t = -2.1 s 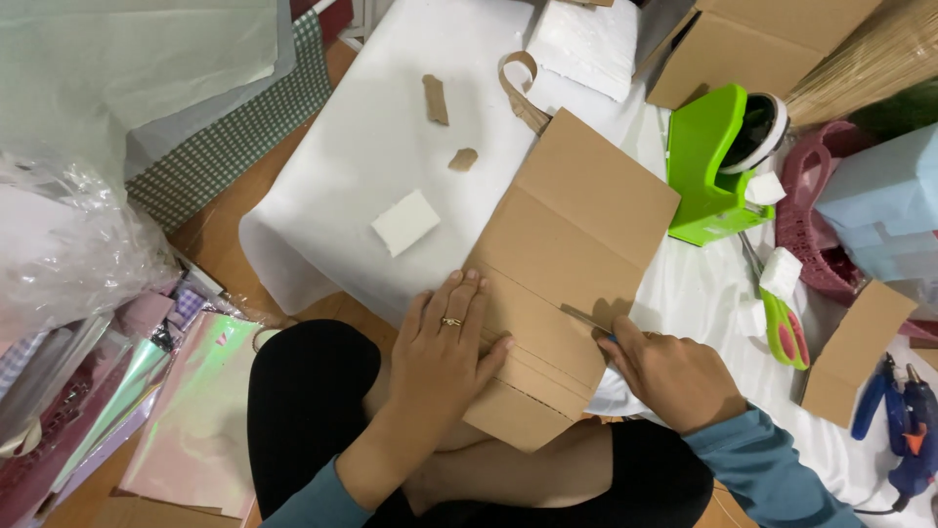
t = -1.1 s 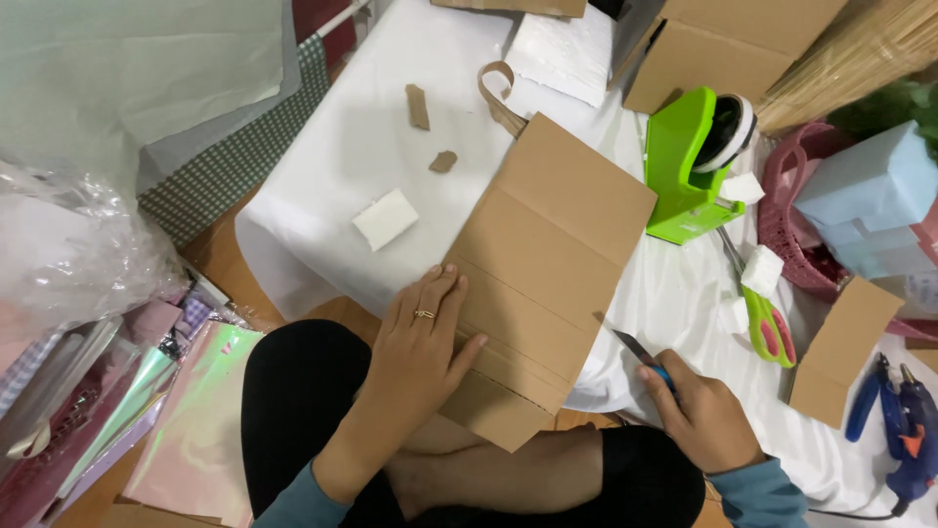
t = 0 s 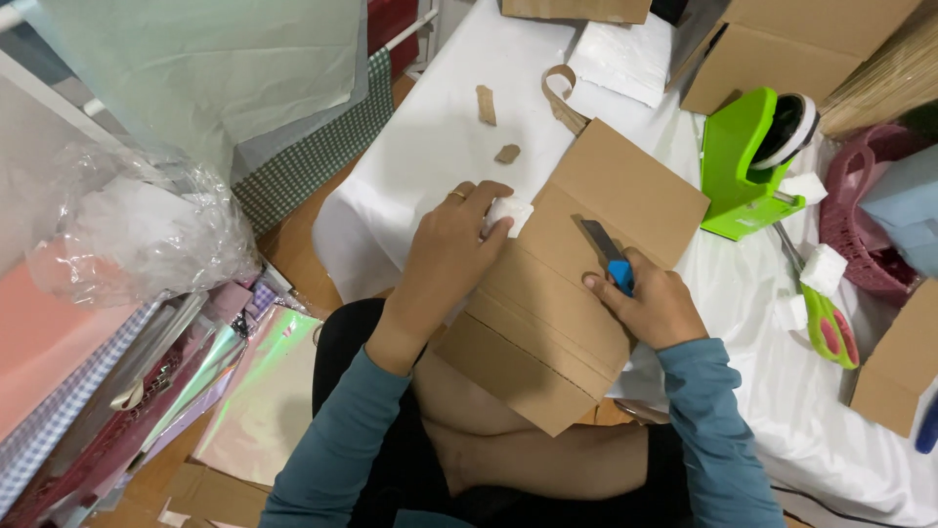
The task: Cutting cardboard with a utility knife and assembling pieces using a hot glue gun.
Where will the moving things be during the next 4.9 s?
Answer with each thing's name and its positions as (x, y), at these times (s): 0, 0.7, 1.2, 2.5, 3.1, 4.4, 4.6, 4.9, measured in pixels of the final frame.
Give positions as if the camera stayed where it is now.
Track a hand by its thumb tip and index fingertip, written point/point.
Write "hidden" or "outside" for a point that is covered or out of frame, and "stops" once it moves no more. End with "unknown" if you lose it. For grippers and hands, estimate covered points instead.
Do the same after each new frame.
blue utility knife: (620, 273) (619, 275) (619, 276) (573, 243) (568, 240) (613, 268) (622, 275) (644, 294)
flat white foam rectangle: (507, 216) (515, 212) (522, 214) (524, 209) (490, 207) (471, 205) stops
left hand: (507, 220)/(508, 196) (518, 214)/(519, 193) (519, 217)/(518, 195) (514, 211)/(513, 203) (484, 199)/(475, 171) (568, 304)/(536, 253) stops
right hand: (588, 280)/(618, 284) (589, 281)/(618, 287) (587, 278)/(617, 282) (559, 245)/(579, 244) (551, 242)/(571, 242) (599, 273)/(622, 273) (611, 282)/(633, 280) (633, 297)/(654, 299)

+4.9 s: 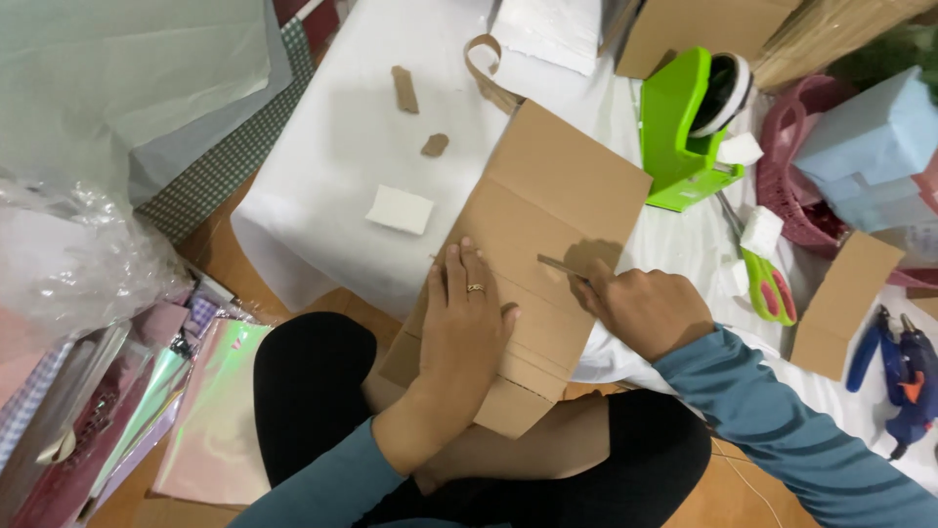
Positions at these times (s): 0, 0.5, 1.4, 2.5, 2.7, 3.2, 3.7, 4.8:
brown scored cardboard sheet: (528, 268) (527, 272) (536, 269) (532, 269) (527, 268) (511, 260) stops
blue utility knife: (594, 285) (609, 292) (645, 314) (671, 320) (623, 286) (520, 240) (513, 239) (523, 247)
right hand: (582, 290)/(604, 288) (590, 300)/(623, 292) (636, 319)/(650, 316) (653, 326)/(673, 321) (606, 291)/(624, 281) (509, 242)/(530, 238) (501, 242)/(526, 239) (508, 254)/(527, 238)

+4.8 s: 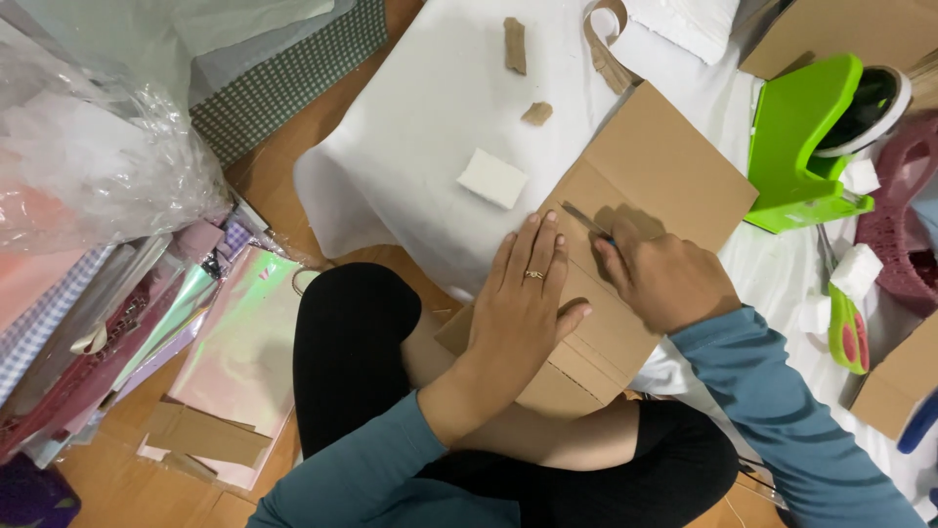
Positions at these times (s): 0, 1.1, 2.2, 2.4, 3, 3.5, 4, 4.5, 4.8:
brown scored cardboard sheet: (601, 252) (605, 253) (621, 250) (621, 252) (622, 255) (614, 258) (601, 244) (593, 232) (592, 230)
blue utility knife: (611, 241) (648, 272) (694, 322) (709, 335) (716, 350) (738, 352) (605, 229) (598, 231) (595, 232)
right hand: (596, 246)/(614, 232) (639, 281)/(657, 274) (685, 331)/(715, 333) (696, 344)/(729, 343) (705, 359)/(733, 363) (718, 352)/(718, 354) (593, 233)/(617, 235) (586, 237)/(614, 219) (581, 236)/(614, 235)

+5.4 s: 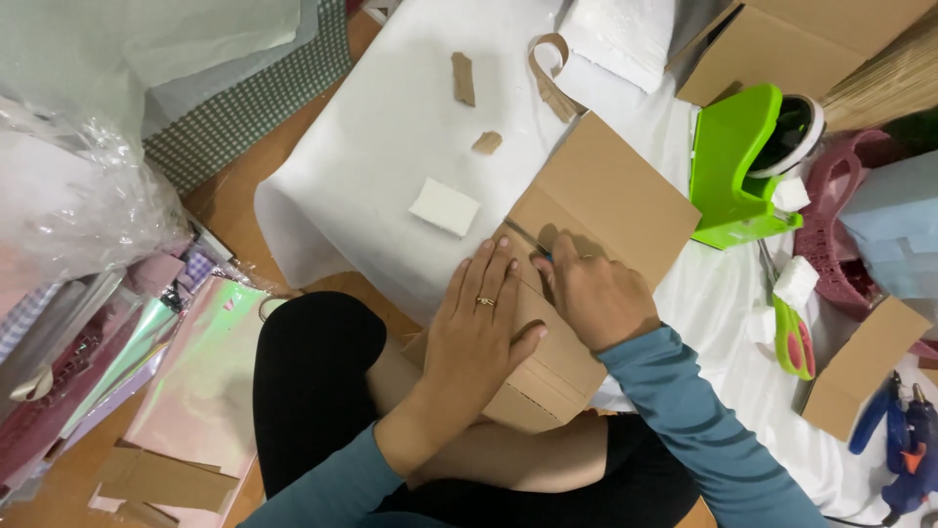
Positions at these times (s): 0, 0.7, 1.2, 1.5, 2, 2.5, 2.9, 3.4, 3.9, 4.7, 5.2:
brown scored cardboard sheet: (557, 273) (562, 286) (563, 284) (562, 280) (564, 283) (563, 288) (577, 313) (569, 325) (575, 321) (780, 354) (760, 316)
blue utility knife: (550, 258) (598, 289) (585, 279) (583, 280) (609, 302) (631, 322) (719, 407) (726, 432) (711, 454) (863, 466) (902, 331)
left hand: (549, 322)/(515, 265) (545, 313)/(521, 257) (547, 309)/(524, 250) (548, 309)/(523, 250) (548, 312)/(522, 251) (540, 319)/(523, 258) (504, 330)/(517, 291) (489, 342)/(486, 335) (495, 320)/(435, 333) (689, 280)/(664, 282) (699, 267)/(698, 258)
right hand: (541, 262)/(567, 261) (585, 294)/(604, 293) (577, 285)/(597, 283) (577, 289)/(595, 282) (603, 310)/(621, 307) (621, 329)/(642, 326) (717, 419)/(732, 390) (752, 419)/(735, 365) (717, 465)/(698, 408) (844, 465)/(827, 441) (873, 309)/(900, 291)

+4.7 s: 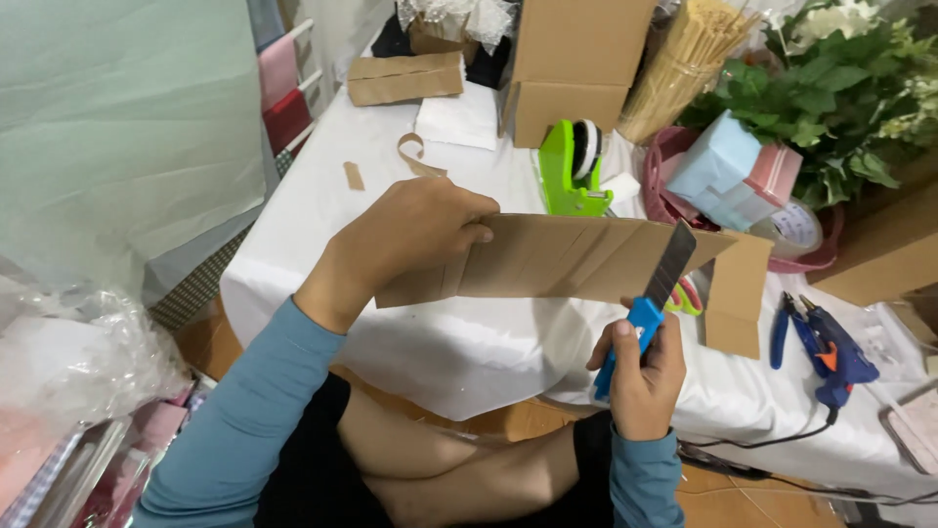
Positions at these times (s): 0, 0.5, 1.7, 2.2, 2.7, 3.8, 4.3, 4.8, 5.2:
blue utility knife: (643, 318) (646, 228) (597, 245) (596, 241) (593, 246) (601, 255) (597, 257) (592, 254) (585, 266)
left hand: (476, 231)/(456, 235) (486, 224)/(492, 222) (567, 224)/(551, 234) (563, 219)/(547, 234) (563, 218)/(544, 235) (566, 227)/(549, 243) stops
right hand: (627, 320)/(623, 314) (621, 220)/(633, 204) (588, 241)/(592, 257) (586, 239)/(593, 253) (586, 243)/(588, 260) (597, 252)/(593, 269) (590, 255)/(591, 273) (586, 253)/(585, 267) (579, 266)/(578, 281)

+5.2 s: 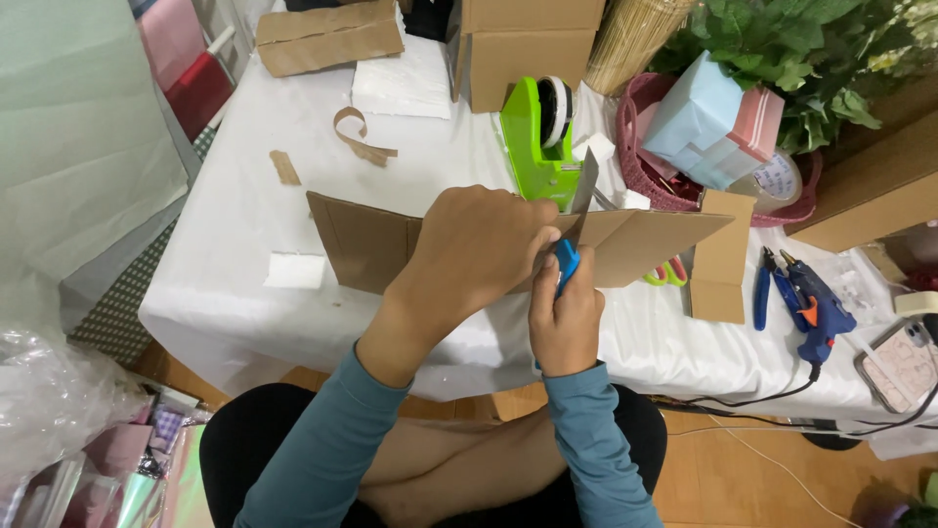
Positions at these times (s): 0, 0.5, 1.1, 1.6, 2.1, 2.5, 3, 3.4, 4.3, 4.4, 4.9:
blue utility knife: (566, 261) (563, 265) (558, 276) (544, 301) (544, 313) (540, 322) (535, 335) (535, 335) (555, 342) (539, 326) (526, 305)
left hand: (537, 227)/(522, 243) (540, 231)/(523, 245) (533, 235)/(514, 244) (539, 236)/(516, 243) (538, 238)/(517, 247) (542, 240)/(519, 248) (544, 243)/(517, 253) (585, 247)/(551, 247) (586, 217)/(551, 241) (586, 221)/(552, 243) (586, 206)/(559, 216)
right hand: (559, 262)/(559, 277) (557, 268)/(555, 282) (548, 278)/(551, 290) (534, 301)/(539, 312) (536, 312)/(537, 325) (532, 321)/(532, 333) (528, 335)/(528, 346) (528, 338)/(528, 345) (534, 314)/(546, 306) (515, 302)/(520, 300) (515, 304)/(526, 303)

